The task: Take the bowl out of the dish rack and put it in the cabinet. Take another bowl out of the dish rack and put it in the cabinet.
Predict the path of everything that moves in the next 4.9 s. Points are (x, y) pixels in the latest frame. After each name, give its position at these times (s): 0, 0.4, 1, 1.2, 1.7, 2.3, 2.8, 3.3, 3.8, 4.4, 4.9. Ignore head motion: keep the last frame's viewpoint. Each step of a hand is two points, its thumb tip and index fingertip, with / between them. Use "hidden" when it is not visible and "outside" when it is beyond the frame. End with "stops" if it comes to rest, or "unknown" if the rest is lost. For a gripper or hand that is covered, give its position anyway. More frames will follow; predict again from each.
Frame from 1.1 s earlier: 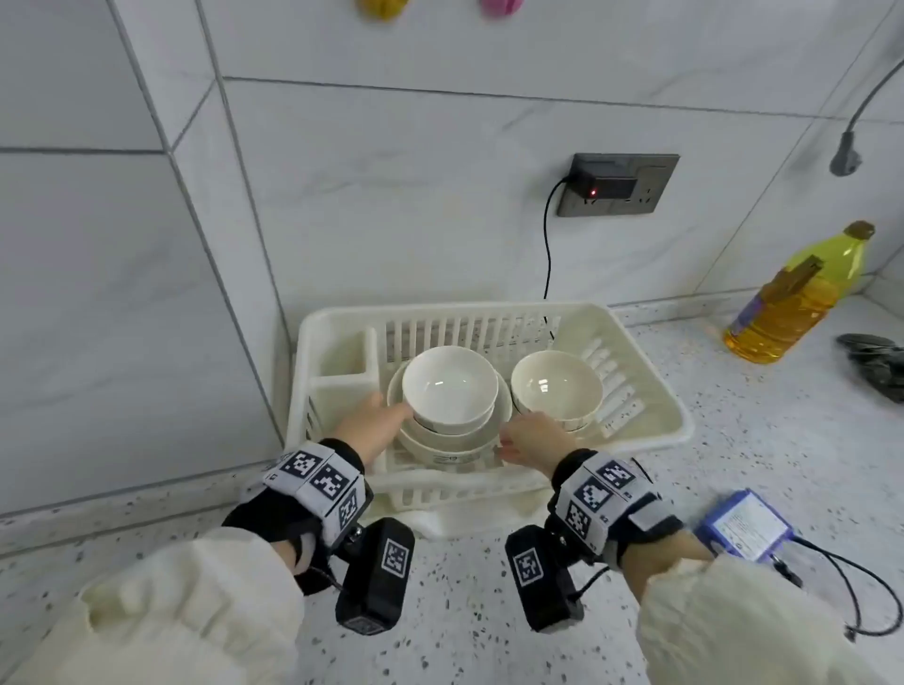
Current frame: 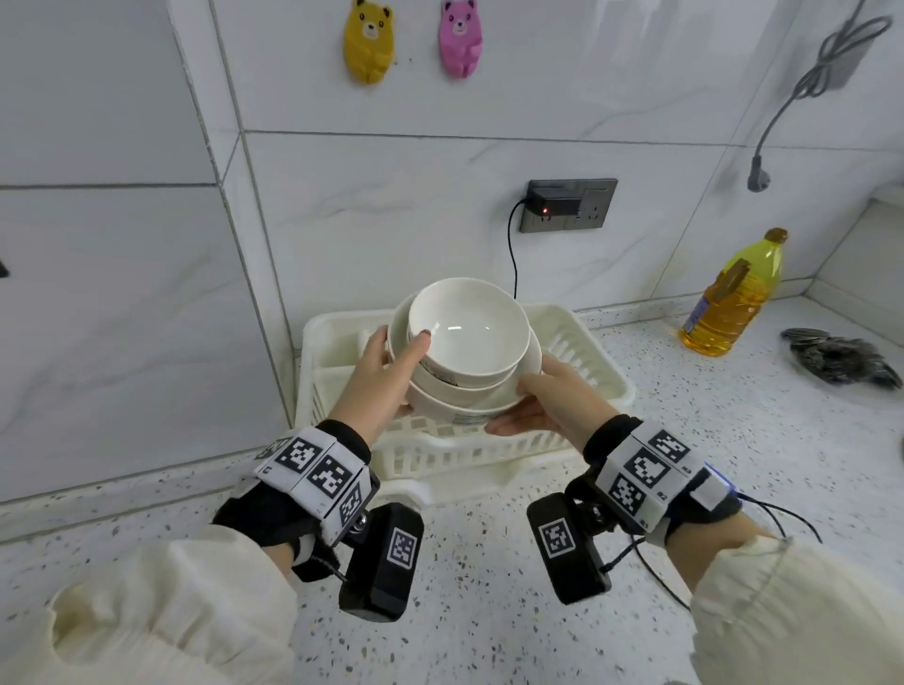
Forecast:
stack of white bowls: (466, 353) (661, 590) outside outside outside outside hidden hidden hidden hidden hidden
left hand: (427, 329)/(409, 317) (656, 607)/(596, 533) outside outside outside outside outside outside (530, 463)/(542, 444) (504, 383)/(495, 379) (501, 378)/(485, 364)
right hand: (522, 392)/(491, 370) outside/(693, 622) outside outside outside outside outside outside (607, 457)/(581, 444) (535, 376)/(554, 389) (547, 380)/(543, 374)

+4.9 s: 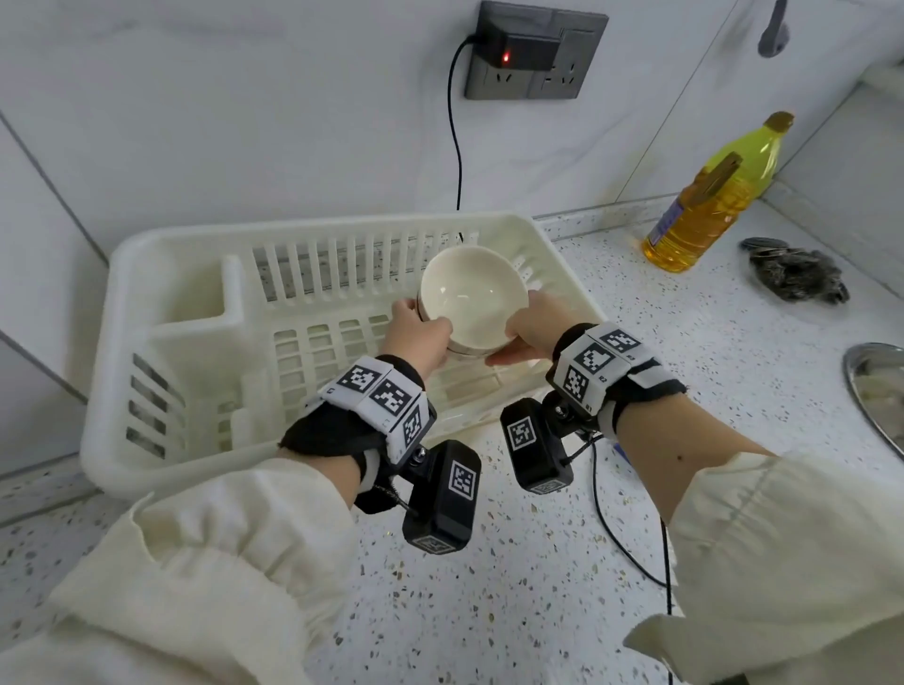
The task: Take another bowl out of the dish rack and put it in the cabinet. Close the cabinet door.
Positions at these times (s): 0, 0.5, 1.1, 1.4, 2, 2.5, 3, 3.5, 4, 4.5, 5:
small cream bowl stack: (473, 299) (579, 366) outside outside outside (473, 651) (474, 640) (481, 666) (481, 666) (481, 666) hidden
brown cabinet door: (595, 680) (595, 680) (595, 680) (595, 680) (595, 680) (595, 680) (595, 680) (595, 680) (588, 634) (476, 645) (481, 586)
left hand: (444, 329)/(421, 306) (532, 416)/(485, 328) outside outside outside (457, 669)/(436, 632) (472, 658)/(441, 617) outside outside outside outside
right hand: (506, 328)/(499, 316) (656, 419)/(620, 336) outside outside outside (500, 659)/(493, 632) (500, 657)/(499, 621) outside outside outside outside

